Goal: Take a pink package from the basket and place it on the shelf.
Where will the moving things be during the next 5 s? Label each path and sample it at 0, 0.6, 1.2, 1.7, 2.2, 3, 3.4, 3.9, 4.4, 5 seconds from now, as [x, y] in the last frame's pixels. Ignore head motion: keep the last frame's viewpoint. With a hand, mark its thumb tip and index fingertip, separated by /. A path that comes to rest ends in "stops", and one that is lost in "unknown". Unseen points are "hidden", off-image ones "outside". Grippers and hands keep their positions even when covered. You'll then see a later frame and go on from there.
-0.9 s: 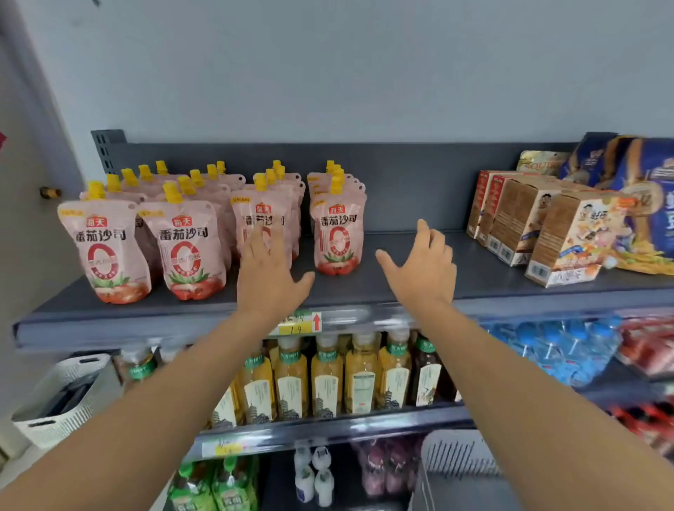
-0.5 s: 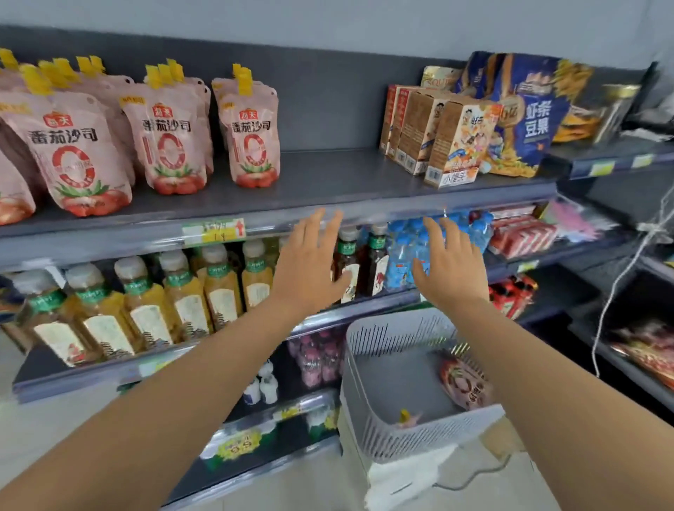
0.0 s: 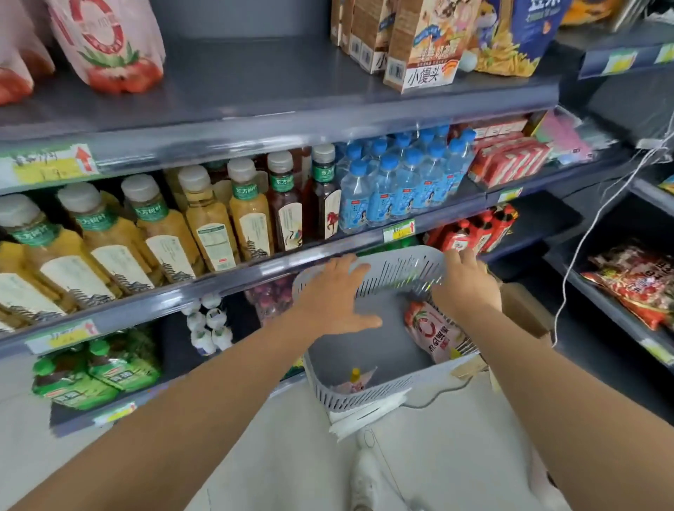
pink ketchup pouch with yellow cap: [355, 384] [356, 364] [367, 332] [370, 322] [348, 332] [338, 340] [338, 339] [349, 328] [352, 285] outside
pink ketchup pouch with yellow cap: [432, 331] [426, 324] [414, 331] [412, 333] [390, 312] [395, 334] [396, 337] [400, 320] [417, 276] [215, 29]
left hand: [381, 319]/[366, 263] [353, 359]/[349, 360] [378, 326]/[384, 324] [378, 344]/[360, 308] [361, 355]/[335, 321] [356, 353]/[323, 327] [356, 350]/[324, 321] [364, 348]/[340, 304] [369, 303]/[347, 241] [96, 99]/outside
right hand: [441, 283]/[450, 257] [422, 325]/[429, 303] [409, 346]/[427, 311] [400, 342]/[421, 305] [383, 325]/[361, 308] [388, 358]/[380, 337] [387, 352]/[403, 313] [387, 336]/[405, 300] [394, 295]/[428, 244] [210, 107]/outside

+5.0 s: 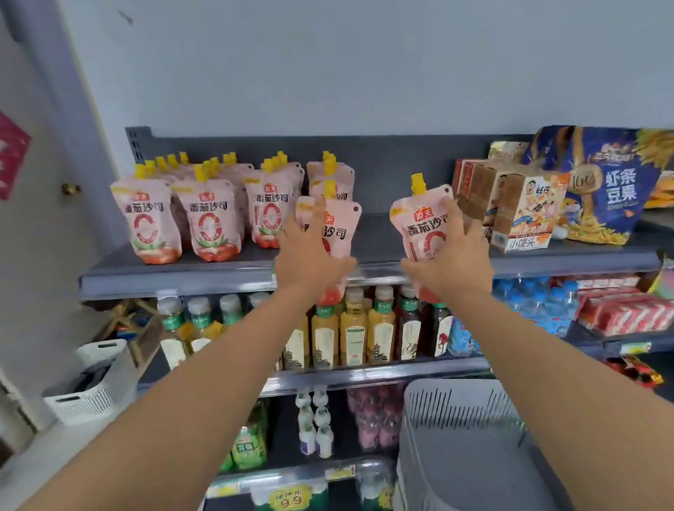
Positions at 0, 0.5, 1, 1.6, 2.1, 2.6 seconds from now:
pink ketchup pouch with yellow cap: [326, 245] [271, 206] [271, 211] stops
pink ketchup pouch with yellow cap: [429, 239] [355, 193] [343, 211] [335, 212] stops
left hand: [354, 255]/[317, 193] [297, 202]/[258, 163] [297, 212]/[253, 172] [296, 225]/[256, 180] [293, 232]/[260, 188] [292, 240]/[260, 190]
right hand: [402, 261]/[445, 199] [331, 202]/[373, 155] [321, 220]/[361, 176] [307, 218]/[355, 181] [303, 225]/[358, 184] [304, 228]/[352, 187]

